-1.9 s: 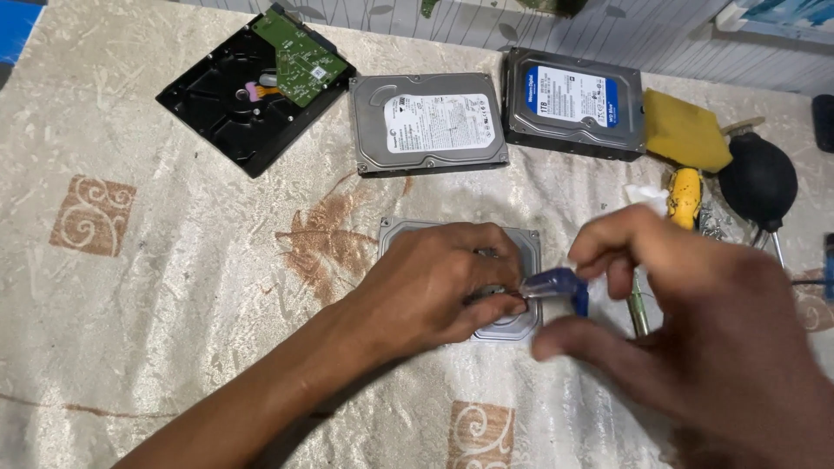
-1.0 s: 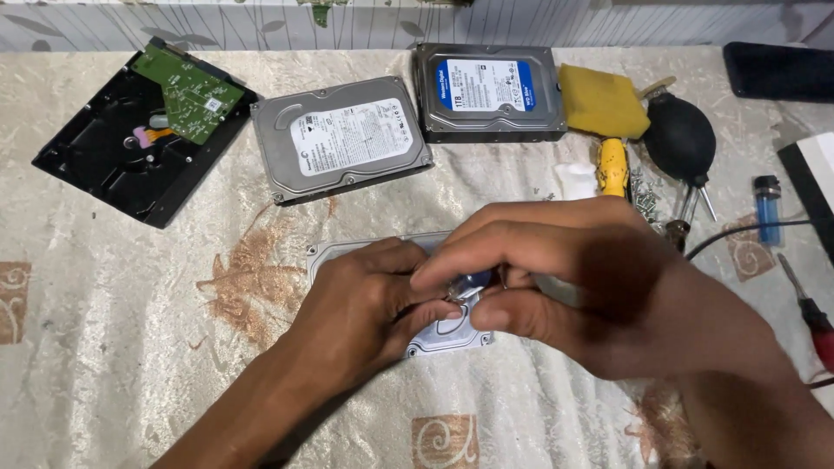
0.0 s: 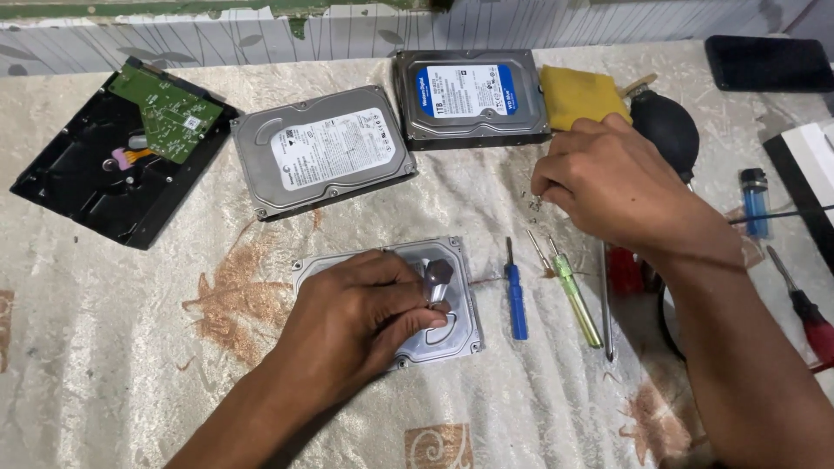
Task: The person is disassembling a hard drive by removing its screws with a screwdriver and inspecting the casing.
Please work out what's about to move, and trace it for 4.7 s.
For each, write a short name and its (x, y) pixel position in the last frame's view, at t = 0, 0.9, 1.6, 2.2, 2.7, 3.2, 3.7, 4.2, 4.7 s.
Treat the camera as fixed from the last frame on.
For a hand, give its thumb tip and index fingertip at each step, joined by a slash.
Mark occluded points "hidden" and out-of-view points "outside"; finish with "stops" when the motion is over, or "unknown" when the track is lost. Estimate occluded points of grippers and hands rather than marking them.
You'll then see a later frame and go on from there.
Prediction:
screwdriver with translucent dark blue handle: (437, 279) (456, 296) (467, 280) (468, 304) (477, 335) (484, 329) (481, 313) (485, 311) (477, 304)
left hand: (449, 322)/(440, 311) (450, 323)/(435, 309) (426, 310)/(440, 300) (437, 328)/(440, 310) (434, 323)/(439, 313) (430, 315)/(443, 311) (433, 316)/(444, 312) (425, 307)/(438, 314) (423, 310)/(440, 311)
right hand: (545, 190)/(544, 197) (460, 317)/(415, 304) (464, 276)/(437, 273) (428, 344)/(466, 286) (468, 392)/(433, 322) (473, 379)/(429, 338) (450, 399)/(431, 271) (424, 406)/(428, 287) (486, 352)/(439, 328)

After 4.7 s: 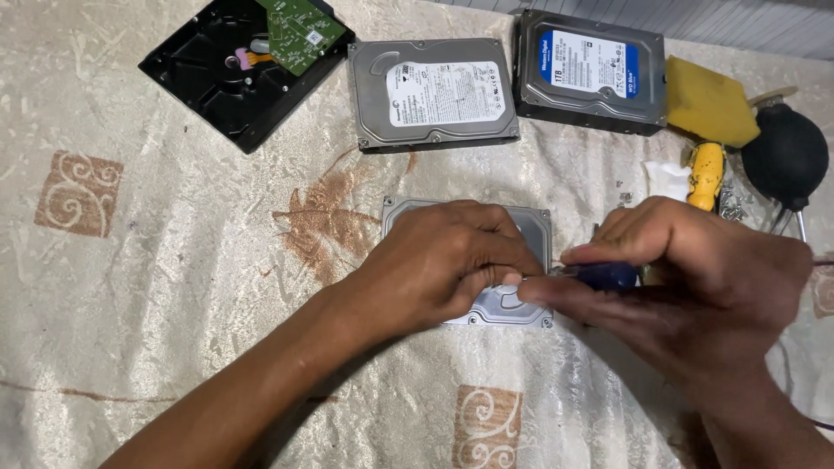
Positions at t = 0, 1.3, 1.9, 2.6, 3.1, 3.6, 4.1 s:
screwdriver with translucent dark blue handle: (586, 274) (578, 291) (580, 281) (577, 269) (595, 281) (601, 278) (825, 209)
left hand: (522, 269)/(536, 275) (518, 267)/(527, 268) (533, 279)/(536, 276) (527, 271)/(537, 272) (525, 266)/(535, 270) (535, 283)/(537, 274) (498, 279)/(504, 275)
right hand: (589, 321)/(544, 288) (564, 307)/(541, 274) (522, 337)/(585, 281) (552, 288)/(561, 248) (572, 292)/(547, 274) (574, 305)/(557, 290) outside/(805, 184)

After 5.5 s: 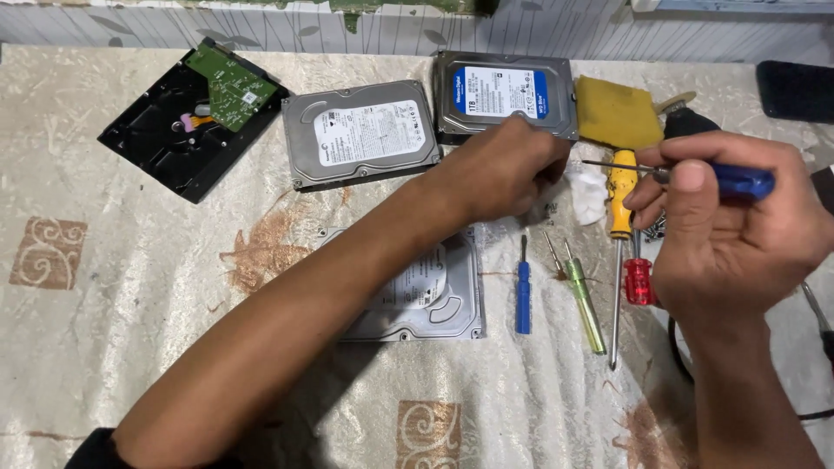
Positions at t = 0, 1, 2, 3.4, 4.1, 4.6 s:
screwdriver with translucent dark blue handle: (678, 175) (582, 244) (515, 213) (474, 234) stops
left hand: (540, 194)/(541, 191) (468, 245)/(481, 235) (443, 226)/(459, 213) (434, 289)/(434, 231) (419, 284)/(430, 229) (420, 283)/(431, 228)
right hand: (690, 156)/(682, 151) (582, 244)/(573, 230) (539, 277)/(509, 234) (490, 244)/(491, 230) (475, 239)/(465, 227) (479, 243)/(466, 219)

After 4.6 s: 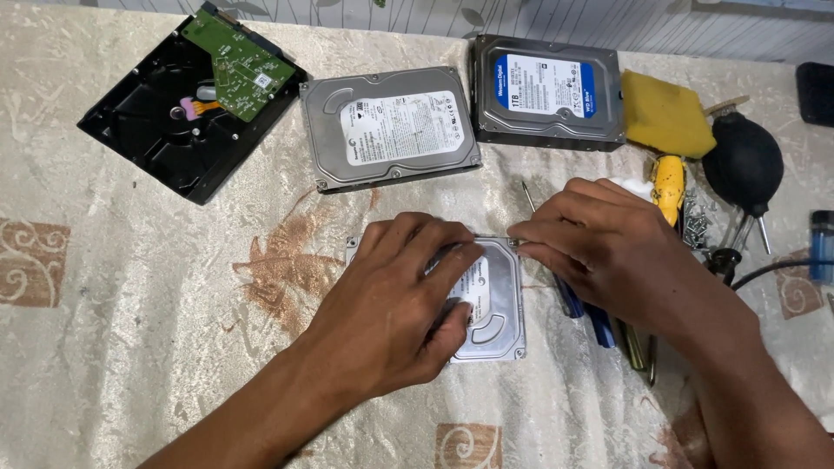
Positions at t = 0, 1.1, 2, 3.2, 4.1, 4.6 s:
left hand: (469, 309)/(482, 248) (468, 309)/(481, 249) (467, 308)/(484, 241) (433, 287)/(450, 219) (512, 370)/(505, 238) (509, 366)/(493, 223)
right hand: (524, 259)/(511, 233) (533, 245)/(524, 227) (619, 181)/(624, 179) (601, 224)/(595, 209) (548, 348)/(541, 329) (539, 389)/(537, 383)

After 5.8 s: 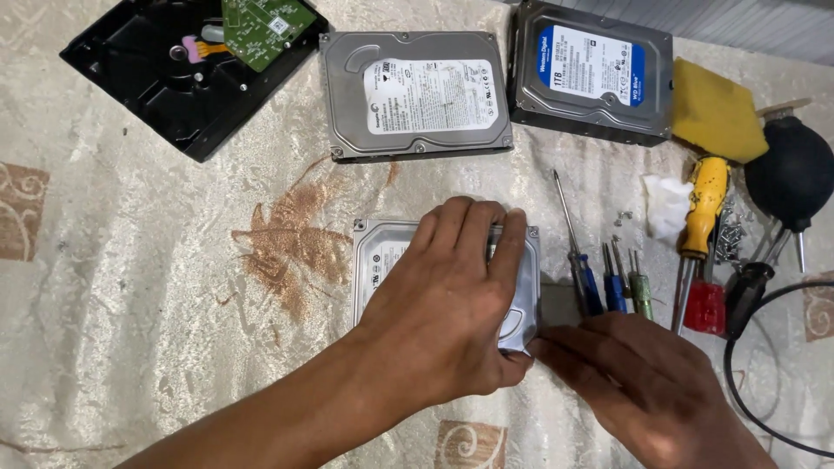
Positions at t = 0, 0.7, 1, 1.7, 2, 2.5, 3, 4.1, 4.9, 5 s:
left hand: (523, 364)/(516, 213) (524, 369)/(516, 220) (525, 368)/(514, 220) (494, 377)/(531, 211) (497, 351)/(527, 202) (488, 337)/(527, 203) (486, 334)/(528, 204) (488, 333)/(531, 209) stops
right hand: (558, 393)/(542, 348) (562, 363)/(537, 340) (558, 359)/(539, 339) (560, 366)/(566, 354) (555, 365)/(550, 343) (557, 359)/(540, 335) (557, 352)/(545, 334) (552, 370)/(543, 341) (535, 352)/(545, 339) (535, 355)/(543, 341)

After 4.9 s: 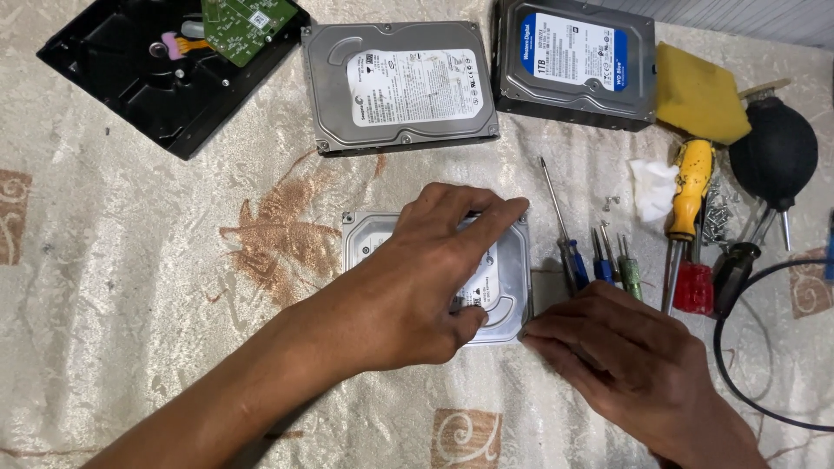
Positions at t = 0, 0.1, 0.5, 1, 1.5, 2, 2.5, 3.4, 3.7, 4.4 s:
left hand: (478, 325)/(519, 205) (479, 325)/(519, 204) (478, 324)/(519, 204) (472, 376)/(534, 214) (478, 366)/(533, 228) (498, 358)/(507, 207) (503, 365)/(511, 210) (505, 365)/(508, 210) (513, 366)/(515, 205) (523, 366)/(520, 209)
right hand: (525, 341)/(534, 328) (525, 344)/(532, 329) (523, 348)/(533, 332) (520, 341)/(539, 330) (519, 351)/(536, 331) (614, 291)/(619, 284) (513, 232)/(530, 218) (530, 225)/(524, 211) (570, 222)/(579, 206) (564, 237)/(564, 222)

